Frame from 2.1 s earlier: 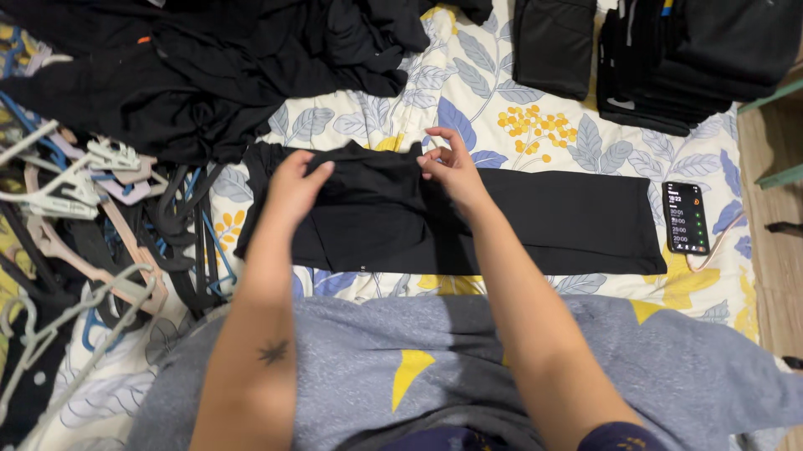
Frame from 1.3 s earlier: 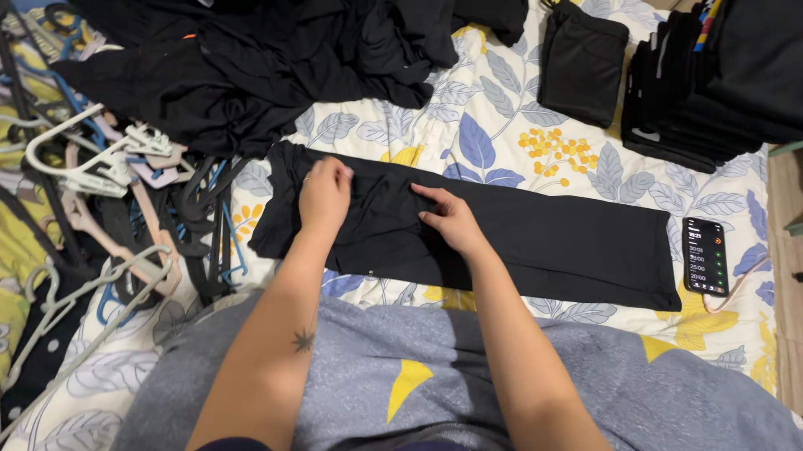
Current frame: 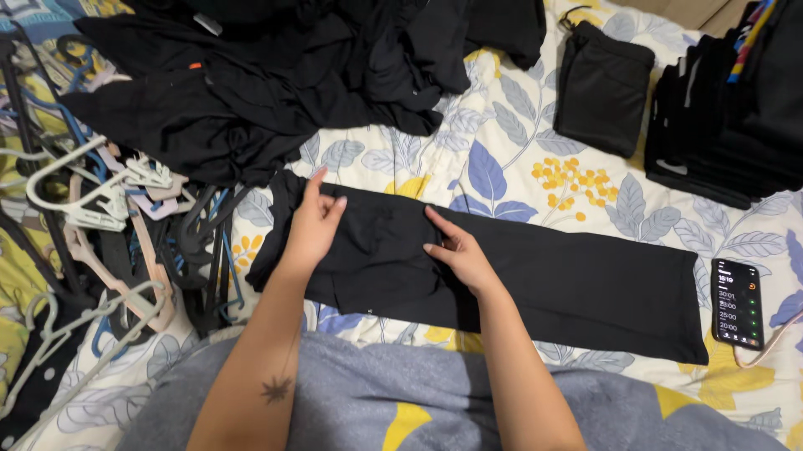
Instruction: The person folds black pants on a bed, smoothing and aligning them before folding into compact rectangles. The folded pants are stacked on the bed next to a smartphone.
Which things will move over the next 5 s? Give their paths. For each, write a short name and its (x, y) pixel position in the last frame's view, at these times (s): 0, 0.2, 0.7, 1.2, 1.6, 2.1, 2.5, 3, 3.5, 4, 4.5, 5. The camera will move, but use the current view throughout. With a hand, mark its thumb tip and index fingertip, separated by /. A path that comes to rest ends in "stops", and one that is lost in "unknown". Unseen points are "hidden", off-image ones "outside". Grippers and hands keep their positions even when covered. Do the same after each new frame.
black pants: (477, 271) (476, 264) (482, 255) (463, 254) (456, 252) (468, 254) (464, 250) (450, 253) (446, 248) (441, 238) (450, 242) (495, 263)
left hand: (344, 201)/(322, 169) (345, 233)/(315, 183) (336, 245)/(329, 214) (338, 254)/(332, 205) (329, 239)/(322, 181) (316, 225)/(303, 205) (281, 197)/(271, 194) (280, 190)/(265, 172) (271, 172)/(270, 164) (257, 159)/(251, 156) (320, 185)/(316, 166) (345, 221)/(293, 219)
right hand: (426, 247)/(426, 206) (426, 253)/(425, 213) (426, 249)/(424, 205) (471, 275)/(443, 222) (495, 266)/(479, 227) (334, 196)/(333, 185) (298, 185)/(297, 171) (297, 188)/(314, 187) (299, 187)/(294, 168) (296, 185)/(294, 162) (358, 164)/(356, 147) (388, 305)/(396, 260)

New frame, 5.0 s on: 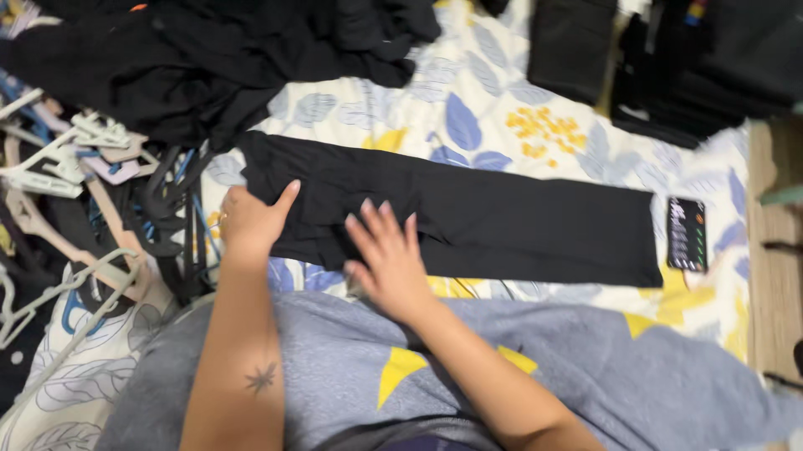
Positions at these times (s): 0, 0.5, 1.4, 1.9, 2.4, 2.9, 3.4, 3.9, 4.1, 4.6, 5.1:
black pants: (452, 219) (440, 208) (506, 227) (520, 223) (511, 227) (522, 233) (519, 222) (515, 224) (511, 220) (514, 221) (518, 224)
left hand: (296, 189)/(238, 191) (306, 212)/(287, 185) (442, 166)/(429, 153) (425, 167)/(408, 164) (405, 172)/(382, 173) (426, 217)/(421, 197) (410, 260)/(417, 251) (431, 273)/(441, 262) (429, 269)/(438, 264) (451, 271)/(440, 267) (438, 219)/(451, 196)
right hand: (348, 268)/(352, 221) (421, 254)/(423, 210) (516, 185)/(513, 184) (526, 180)/(522, 172) (510, 177)/(508, 173) (536, 191)/(533, 178) (511, 261)/(507, 251) (530, 199)/(530, 192) (502, 171)/(516, 159) (475, 189)/(494, 161) (496, 182)/(521, 153)

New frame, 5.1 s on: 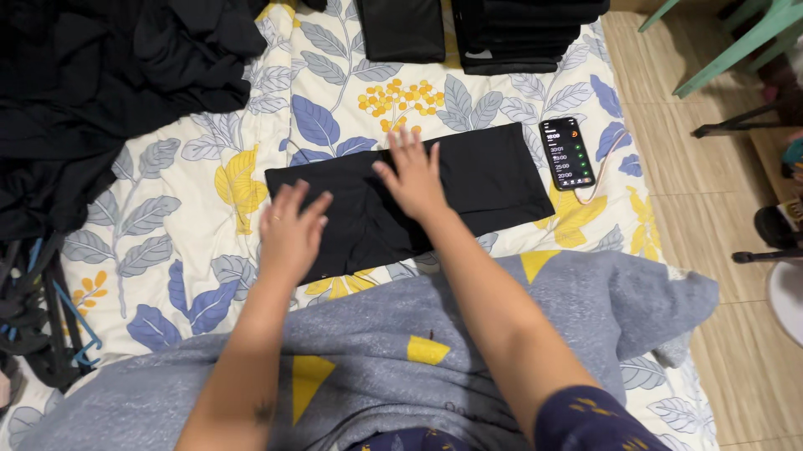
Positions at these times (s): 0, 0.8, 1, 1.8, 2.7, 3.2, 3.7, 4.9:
black pants: (408, 200) (401, 200) (401, 202) (409, 204) (360, 208) (346, 209) stops
left hand: (322, 222)/(324, 197) (413, 229)/(399, 182) (433, 227)/(429, 192) (398, 156)/(386, 141) (317, 186)/(332, 183) (303, 219)/(293, 202) (301, 236)/(270, 221) (340, 214)/(324, 190)
right hand: (377, 167)/(392, 131) (522, 179)/(548, 171) (514, 184)/(541, 171) (512, 183)/(520, 168) (418, 258)/(420, 223) (423, 247)/(422, 235) (419, 250)/(420, 242) (389, 159)/(387, 140)

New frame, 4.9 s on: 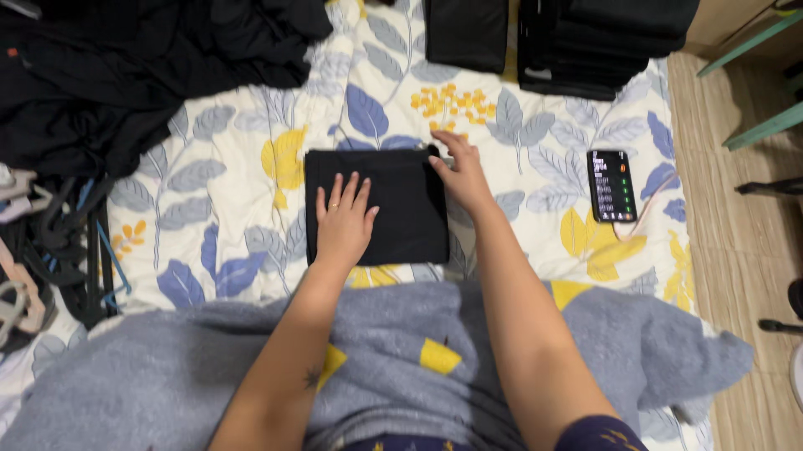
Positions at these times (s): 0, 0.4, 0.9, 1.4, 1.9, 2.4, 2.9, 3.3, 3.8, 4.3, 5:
black pants: (378, 207) (377, 208) (371, 216) (423, 155) (415, 185) (419, 188) (411, 185) (419, 194) (583, 68) outside outside
left hand: (375, 209)/(365, 183) (375, 199)/(344, 162) (391, 218)/(370, 194) (330, 111)/(374, 122) (366, 210)/(361, 199) (391, 242)/(384, 245) (365, 189)/(366, 189) (364, 157)/(368, 150) (532, 45)/(533, 29) outside (574, 1)/outside
right hand: (433, 164)/(434, 146) (441, 148)/(436, 147) (432, 154)/(436, 155) (397, 194)/(386, 170) (492, 222)/(496, 210) (485, 192)/(486, 198) (453, 152)/(464, 143) (446, 137)/(442, 137) (647, 78)/(639, 50) outside outside

